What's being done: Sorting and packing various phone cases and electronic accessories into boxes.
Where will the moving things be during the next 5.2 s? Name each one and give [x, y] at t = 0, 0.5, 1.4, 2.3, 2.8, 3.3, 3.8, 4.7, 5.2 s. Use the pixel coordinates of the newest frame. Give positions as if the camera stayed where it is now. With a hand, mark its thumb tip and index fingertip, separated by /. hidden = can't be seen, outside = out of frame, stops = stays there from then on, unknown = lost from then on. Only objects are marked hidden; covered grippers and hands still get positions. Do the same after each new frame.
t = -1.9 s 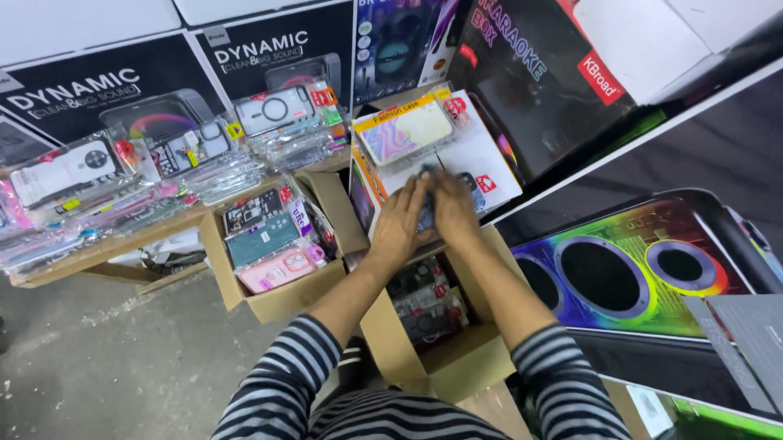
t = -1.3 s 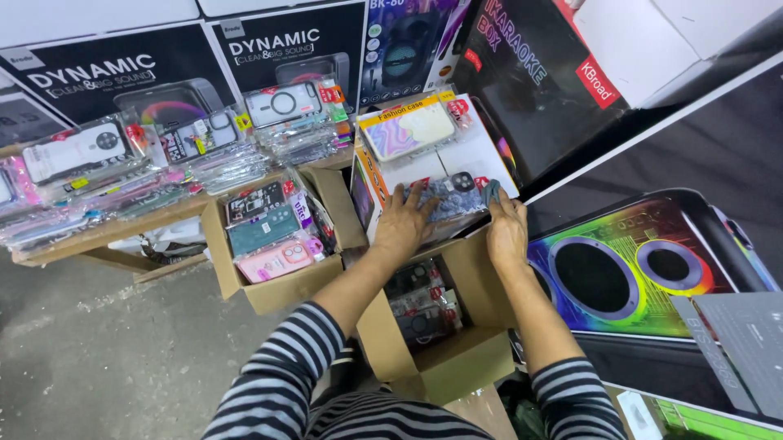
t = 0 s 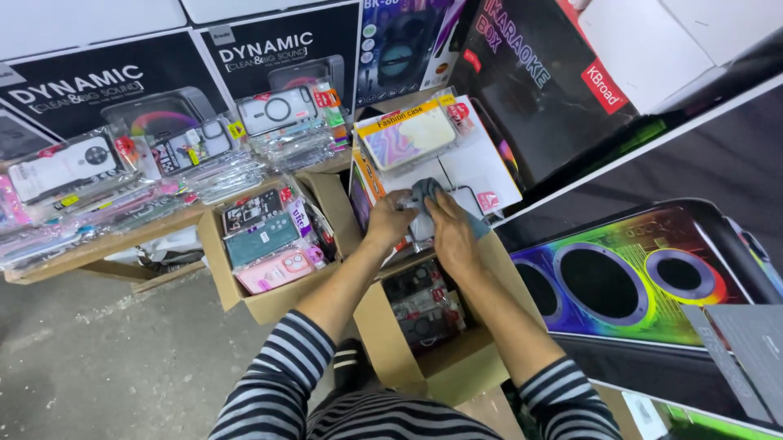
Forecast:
gray-blue cleaning cloth: [431, 192] [481, 158] [494, 177] [494, 177] [494, 177] [476, 150] [483, 167] [471, 159] [505, 196]
blue patterned phone case in wrapper: [455, 208] [445, 213] [473, 281] [423, 295] stops
pastel swirl phone case with yellow label: [411, 134] [411, 134] [411, 134] [411, 134] [411, 134] [419, 123] [455, 180] [444, 197] [456, 191]
left hand: [413, 206]/[407, 189] [411, 209]/[404, 191] [434, 317]/[428, 293] [428, 330]/[413, 309] [421, 197]/[414, 163] [396, 158]/[389, 101] [435, 219]/[429, 154] [436, 233]/[434, 203] [444, 224]/[435, 196]
right hand: [438, 214]/[429, 195] [487, 171]/[480, 160] [531, 287]/[542, 263] [504, 302]/[507, 281] [502, 195]/[503, 178] [472, 164]/[470, 154] [487, 187]/[482, 165] [474, 181]/[469, 160] [513, 213]/[504, 197]

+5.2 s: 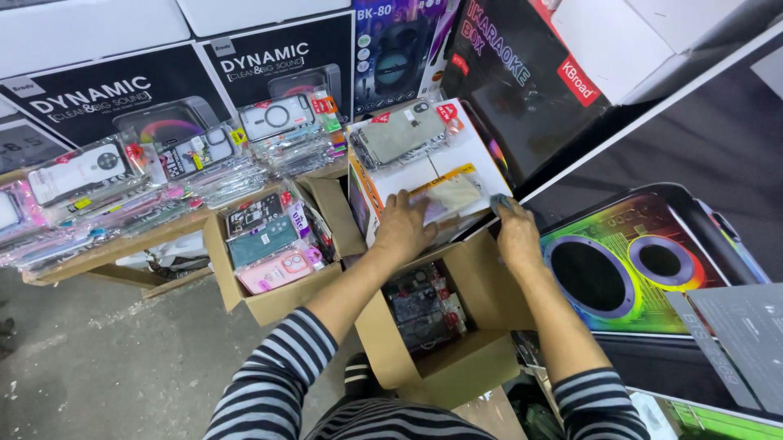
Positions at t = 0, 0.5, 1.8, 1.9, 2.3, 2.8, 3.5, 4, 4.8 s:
gray-blue cleaning cloth: [499, 203] [475, 187] [475, 167] [475, 158] [478, 171] [478, 171] [478, 171] [478, 171] [456, 154]
pastel swirl phone case with yellow label: [447, 196] [428, 201] [427, 216] [424, 222] [444, 237] [455, 292] [427, 338] stops
left hand: [435, 227]/[426, 201] [399, 181]/[394, 192] [393, 220]/[391, 202] [388, 227]/[384, 206] [413, 266]/[419, 259] [429, 325]/[407, 311] [426, 371]/[411, 350] [409, 275]/[408, 249] [384, 156]/[375, 99]
right hand: [504, 218]/[495, 202] [484, 194]/[477, 172] [480, 178]/[475, 164] [476, 165]/[476, 146] [482, 206]/[481, 197] [503, 295]/[519, 267] [501, 342]/[503, 326] [488, 248]/[483, 230] [462, 172]/[457, 157]

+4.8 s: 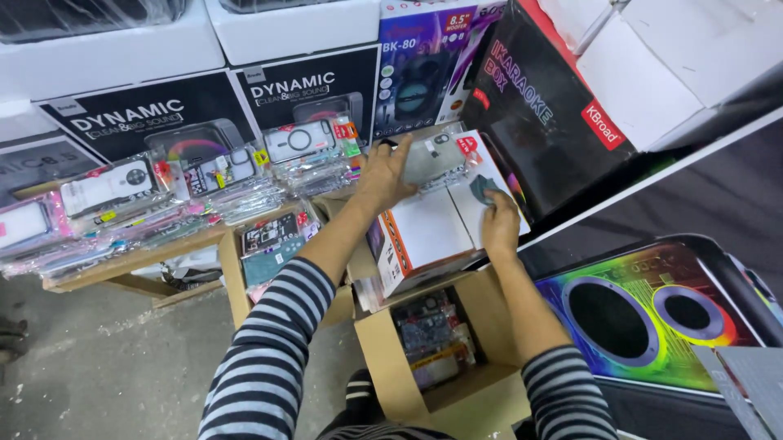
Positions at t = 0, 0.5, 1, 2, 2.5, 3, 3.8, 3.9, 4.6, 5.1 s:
gray-blue cleaning cloth: [483, 189] [446, 232] [437, 236] [544, 227] [436, 240] [476, 193] [500, 209] stops
gray phone case in wrapper: [434, 159] [466, 223] [469, 231] [464, 224] [453, 225] [445, 233] [475, 268] [479, 269] [450, 331] [422, 317]
left hand: [415, 190]/[410, 136] [443, 258]/[445, 197] [448, 263]/[439, 209] [461, 226]/[453, 226] [422, 240]/[424, 220] [423, 239]/[424, 221] [457, 308]/[466, 294] [477, 337]/[490, 323] [438, 379]/[422, 365] [415, 386]/[400, 366]
right hand: [492, 209]/[487, 194] [453, 245]/[442, 234] [449, 241]/[439, 229] [552, 250]/[544, 228] [441, 252]/[432, 235] [485, 208]/[476, 195] [537, 237]/[518, 236] [533, 261]/[528, 255] [505, 350]/[505, 340] [486, 361]/[494, 345]

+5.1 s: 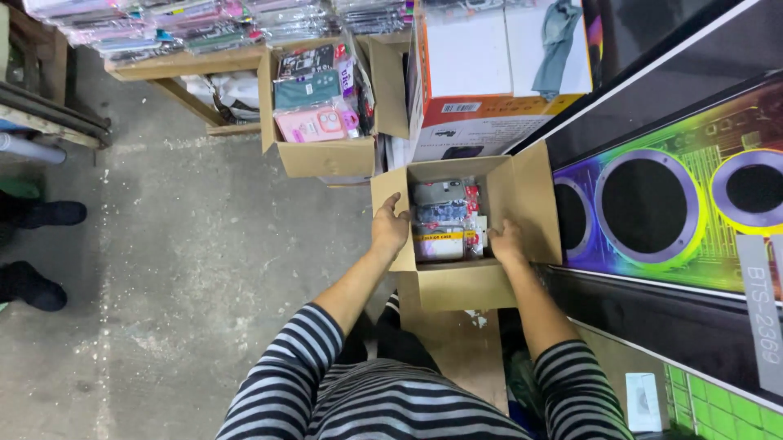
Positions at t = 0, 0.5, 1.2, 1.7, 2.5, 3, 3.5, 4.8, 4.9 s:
gray-blue cleaning cloth: [557, 46] [557, 46] [552, 11] [477, 46] [542, 22] [565, 83] [557, 40] [553, 51] [561, 54]
black patterned phone case in wrapper: outside outside outside [511, 48] [495, 77] [506, 77] [489, 72] [487, 91] [482, 94]
left hand: [407, 212]/[398, 194] [446, 86]/[456, 58] outside [467, 72]/outside [470, 97]/[477, 56] [474, 91]/[474, 60] outside/[461, 37] [433, 54]/[448, 42] [430, 58]/[445, 43]
right hand: [489, 227]/[503, 218] [529, 91]/[529, 68] [542, 31]/[544, 14] [481, 53]/[477, 43] [535, 37]/[532, 17] [560, 99]/[556, 80] [549, 61]/[550, 35] [544, 66]/[537, 51] [553, 62]/[548, 50]

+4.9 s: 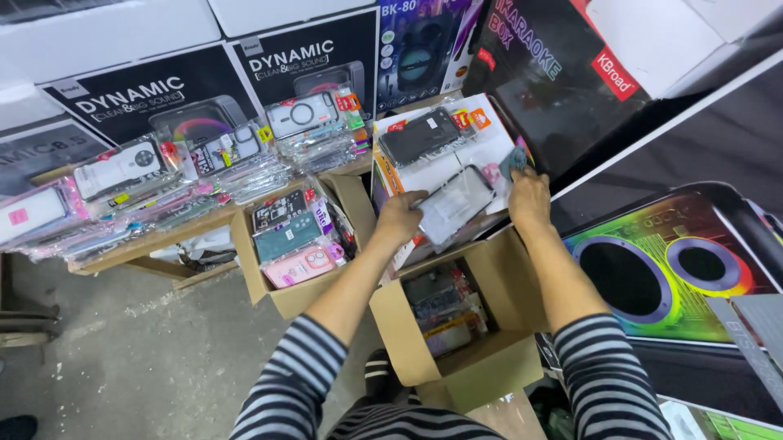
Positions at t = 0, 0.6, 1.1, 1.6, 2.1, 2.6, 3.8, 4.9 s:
gray-blue cleaning cloth: [514, 164] [516, 171] [516, 171] [516, 171] [516, 171] [505, 150] [485, 160] [438, 198]
black patterned phone case in wrapper: [455, 204] [490, 241] [483, 300] [446, 311] stops
plain black phone case in wrapper: [420, 136] [420, 136] [420, 136] [420, 136] [420, 136] [431, 123] [457, 190] [472, 185]
left hand: [418, 210]/[426, 193] [501, 310]/[505, 291] [465, 339]/[445, 319] [449, 358]/[434, 332] [448, 262]/[452, 240] [420, 160]/[403, 110] [452, 222]/[432, 166] [448, 223]/[428, 166]
right hand: [518, 184]/[509, 173] [547, 233]/[550, 212] [537, 305]/[539, 293] [524, 334]/[532, 316] [536, 247]/[530, 231] [497, 152]/[521, 133] [480, 185]/[475, 166] [450, 196]/[435, 172]

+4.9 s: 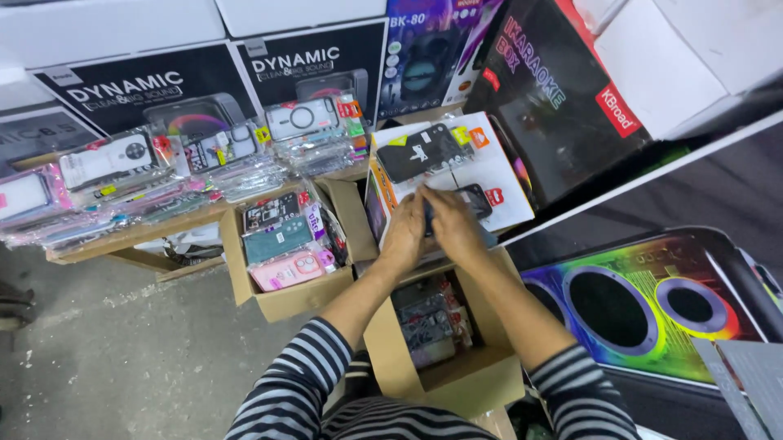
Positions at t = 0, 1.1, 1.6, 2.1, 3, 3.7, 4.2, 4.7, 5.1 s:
gray-blue cleaning cloth: [431, 214] [533, 225] [460, 179] [489, 177] [488, 173] [488, 173] [488, 173] [478, 166] [443, 199]
plain black phone case in wrapper: [465, 204] [456, 205] [436, 214] [437, 212] [462, 304] [426, 324] stops
black phone case with white logo: [418, 152] [418, 152] [418, 152] [418, 152] [418, 152] [418, 152] [418, 152] [418, 141] [459, 191]
left hand: [439, 242]/[422, 184] [439, 185]/[426, 201] [420, 216]/[417, 200] [416, 225]/[412, 213] [446, 357]/[435, 338] [423, 369]/[420, 346] [408, 222]/[407, 196] [402, 174]/[394, 123] [432, 227]/[429, 167]
right hand: [442, 215]/[430, 189] [544, 228]/[539, 202] [466, 202]/[454, 180] [496, 187]/[491, 171] [519, 335]/[526, 316] [502, 341]/[504, 324] [501, 210]/[505, 193] [479, 185]/[475, 168] [442, 202]/[431, 186]

